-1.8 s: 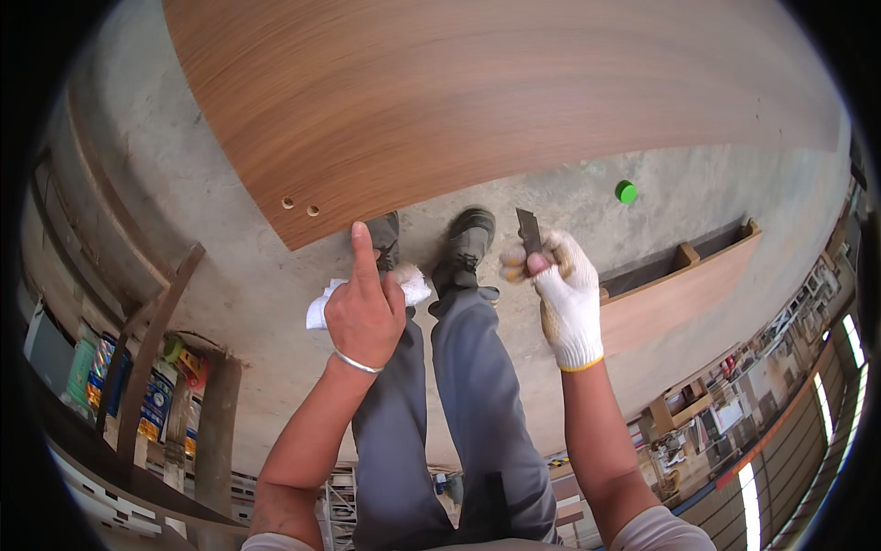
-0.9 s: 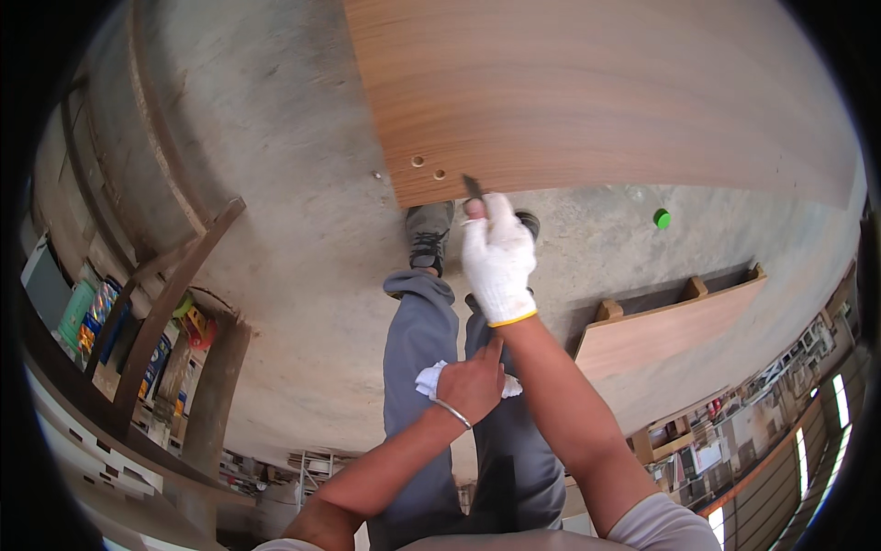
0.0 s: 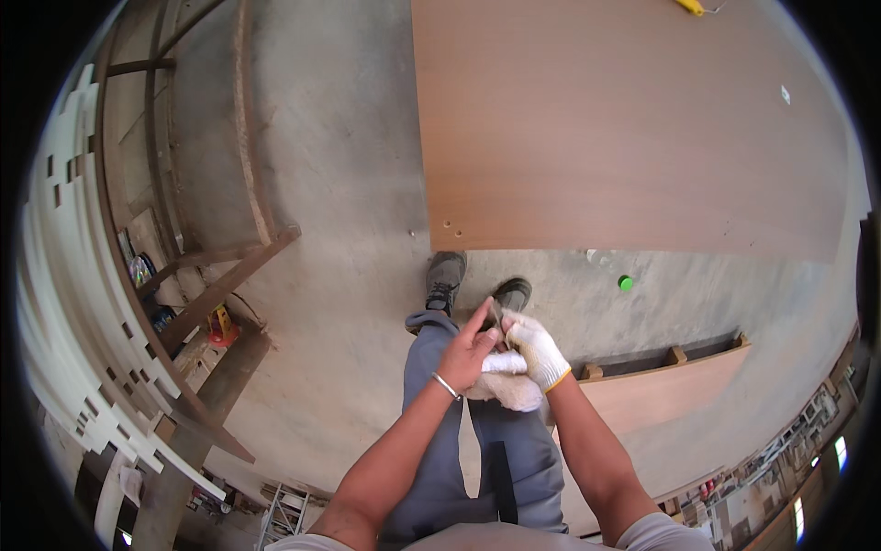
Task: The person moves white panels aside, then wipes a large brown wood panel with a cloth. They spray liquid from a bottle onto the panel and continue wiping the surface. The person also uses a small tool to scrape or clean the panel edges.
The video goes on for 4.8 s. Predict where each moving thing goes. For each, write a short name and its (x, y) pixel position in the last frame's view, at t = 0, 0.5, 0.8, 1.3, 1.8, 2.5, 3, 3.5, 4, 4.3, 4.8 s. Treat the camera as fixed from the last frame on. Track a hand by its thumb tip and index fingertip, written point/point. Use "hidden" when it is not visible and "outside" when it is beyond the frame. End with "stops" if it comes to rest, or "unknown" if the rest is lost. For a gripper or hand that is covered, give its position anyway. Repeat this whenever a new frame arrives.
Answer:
small metal scraper blade: (496, 315) (497, 270) (456, 141) (407, 87) (361, 75) (398, 250) (393, 215) (385, 51) outside outside outside
stained white cloth: (507, 383) (532, 331) (514, 183) outside (458, 142) (478, 348) (510, 341) (596, 114) (633, 64) (629, 73) (629, 75)
yellow air blow gun with hose: (691, 7) (691, 7) (691, 7) (687, 6) (638, 62) (611, 309) (587, 285) (587, 285) hidden hidden hidden
left hand: (495, 336)/(491, 303) (512, 276)/(512, 284) (441, 126)/(448, 140) (403, 62)/(408, 72) (350, 50)/(357, 53) (402, 220)/(408, 222) (388, 198)/(394, 196) (380, 110)/(382, 121) outside outside outside
right hand: (505, 328)/(492, 319) (571, 282)/(520, 268) (538, 188)/(511, 160) outside (471, 128)/(484, 113) (480, 352)/(503, 329) (520, 335)/(509, 319) (609, 101)/(596, 90) (643, 38)/(628, 36) (644, 50)/(633, 50) (646, 53)/(635, 53)

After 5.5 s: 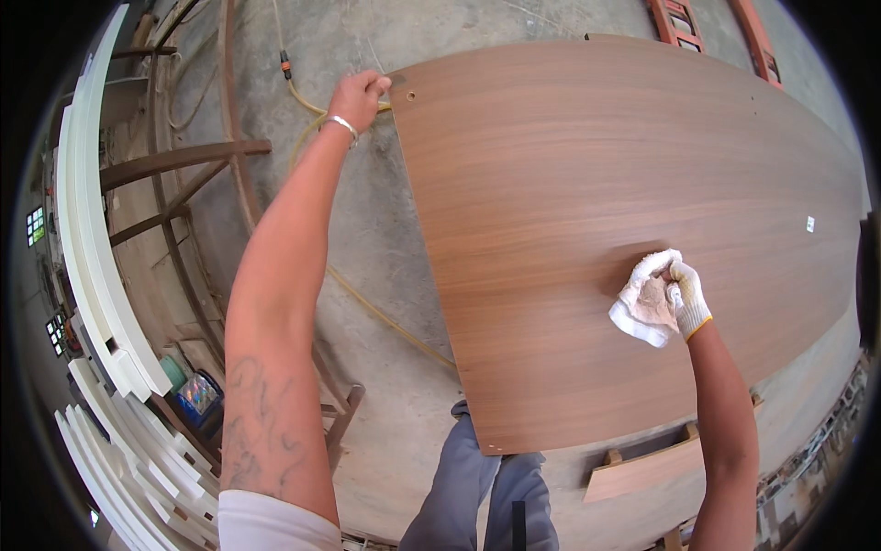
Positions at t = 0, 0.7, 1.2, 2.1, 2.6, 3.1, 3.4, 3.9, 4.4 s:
small metal scraper blade: (394, 81) (390, 73) (382, 73) (399, 98) (407, 131) (400, 122) (416, 182) (414, 170) (434, 239)
left hand: (388, 75)/(380, 84) (384, 74)/(375, 82) (378, 75)/(370, 81) (389, 103)/(381, 109) (398, 132)/(391, 136) (391, 121)/(384, 123) (407, 179)/(398, 183) (408, 170)/(399, 177) (424, 240)/(414, 240)

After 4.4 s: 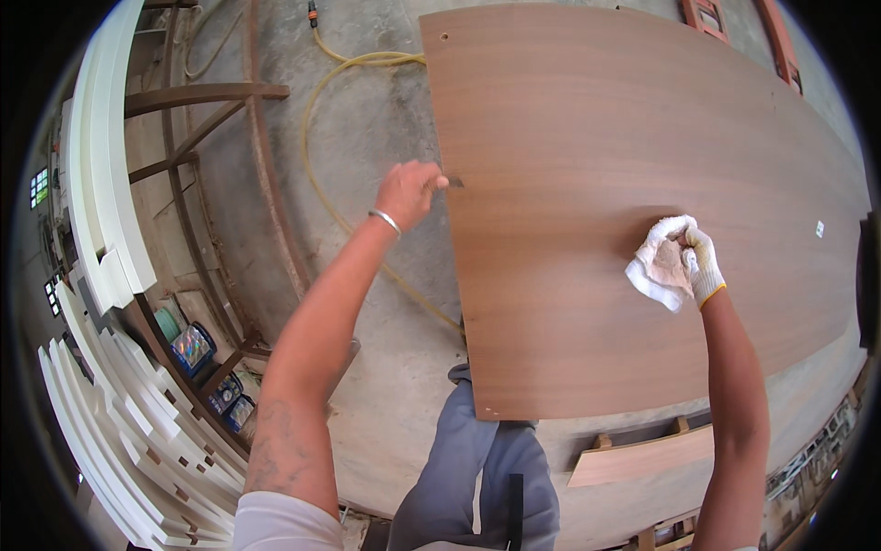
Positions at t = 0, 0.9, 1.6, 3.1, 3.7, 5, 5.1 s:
small metal scraper blade: (453, 182) (439, 242) (437, 141) (465, 223) (476, 331) (472, 270) (463, 257)
stained white cloth: (662, 263) (660, 258) (657, 259) (615, 328) (614, 329) (581, 372) (578, 373)
left hand: (442, 181)/(432, 181) (452, 251)/(450, 244) (433, 141)/(418, 149) (456, 225)/(443, 230) (469, 325)/(458, 325) (462, 273)/(452, 272) (454, 257)/(445, 256)
right hand: (679, 232)/(675, 233) (679, 227)/(673, 229) (676, 228)/(669, 227) (642, 293)/(635, 291) (634, 302)/(635, 306) (600, 348)/(597, 351) (596, 348)/(594, 352)

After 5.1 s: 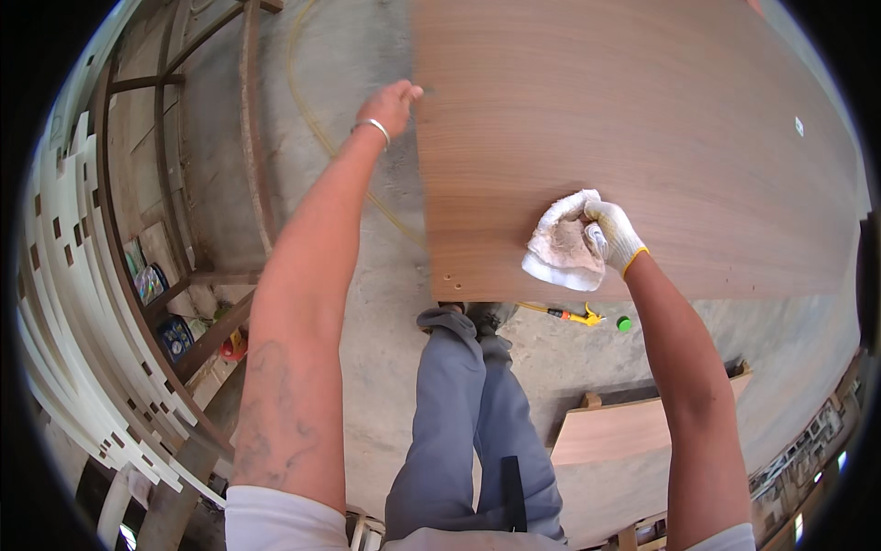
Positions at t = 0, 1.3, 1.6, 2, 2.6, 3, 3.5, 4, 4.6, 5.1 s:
small metal scraper blade: (427, 91) (435, 151) (437, 201) (436, 261) (444, 264) (439, 299) (446, 317) (459, 308) (393, 88) (419, 244)
stained white cloth: (564, 242) (571, 246) (573, 241) (572, 239) (575, 236) (579, 236) (575, 237) (565, 236) (561, 242) (485, 325)
left hand: (418, 86)/(409, 93) (426, 147)/(417, 151) (430, 202)/(415, 207) (429, 262)/(416, 263) (436, 263)/(426, 262) (434, 300)/(423, 300) (439, 315)/(429, 315) (459, 312)/(457, 315) (390, 80)/(404, 83) (429, 247)/(437, 247)
right hand: (584, 208)/(582, 212) (591, 214)/(588, 216) (592, 206)/(591, 211) (592, 203)/(591, 207) (593, 202)/(592, 206) (596, 202)/(594, 207) (590, 201)/(588, 207) (588, 206)/(583, 209) (578, 215)/(574, 218) (505, 303)/(499, 304)

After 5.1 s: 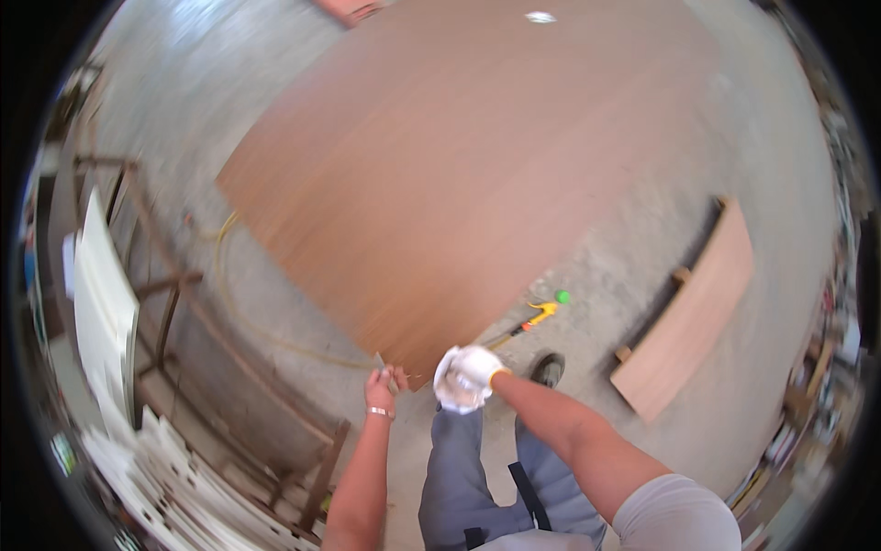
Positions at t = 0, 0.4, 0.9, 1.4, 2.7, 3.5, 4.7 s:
small metal scraper blade: (384, 369) (488, 397) (686, 341) hidden hidden (736, 73) (721, 41)
stained white cloth: (460, 383) (535, 437) (682, 396) (723, 308) (764, 127) (742, 86) (735, 51)
left hand: (390, 366)/(396, 362) (494, 403)/(493, 403) (689, 346)/(688, 349) (715, 224)/(712, 228) (704, 107)/(688, 93) (730, 78)/(731, 84) (714, 47)/(701, 39)
right hand: (458, 361)/(460, 363) (540, 420)/(527, 416) (688, 370)/(679, 371) (720, 286)/(715, 293) (764, 124)/(760, 122) (736, 76)/(734, 78) (726, 45)/(725, 48)

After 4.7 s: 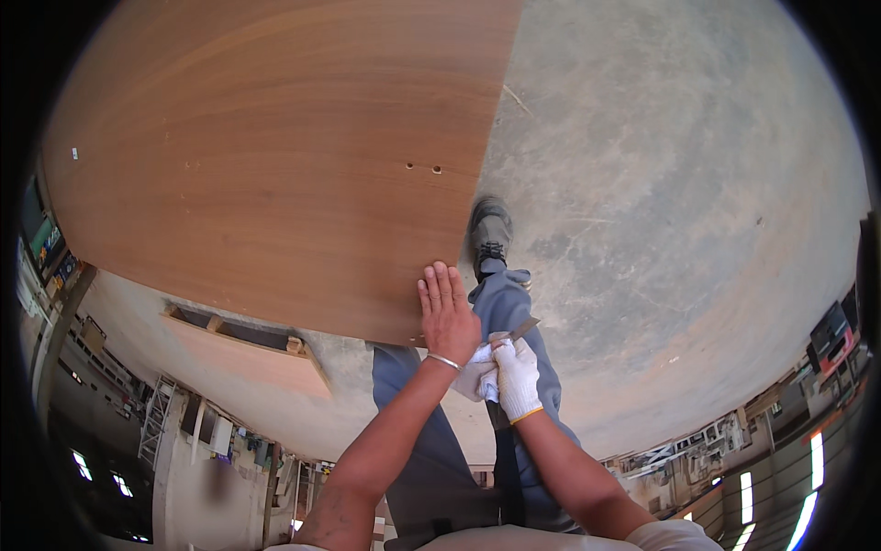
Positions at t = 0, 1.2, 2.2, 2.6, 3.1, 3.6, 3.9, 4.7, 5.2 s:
small metal scraper blade: (520, 329) (523, 316) (497, 317) (469, 344) (290, 394) (210, 345) (160, 296) (163, 236) (158, 205)
stained white cloth: (478, 375) (481, 361) (478, 367) (438, 385) (323, 435) (157, 356) (98, 303) (122, 221) (115, 228)
left hand: (466, 309)/(449, 269) (510, 224)/(489, 166) (507, 235)/(505, 185) (443, 342)/(441, 309) (293, 401)/(300, 395) (204, 341)/(207, 335) (163, 303)/(164, 301) (163, 243)/(167, 243) (156, 210)/(161, 208)
right hand: (499, 347)/(493, 341) (502, 331)/(493, 327) (479, 332)/(472, 336) (455, 359)/(449, 353) (300, 415)/(304, 410) (151, 357)/(151, 338) (90, 307)/(94, 292) (113, 224)/(118, 215) (109, 231)/(112, 222)

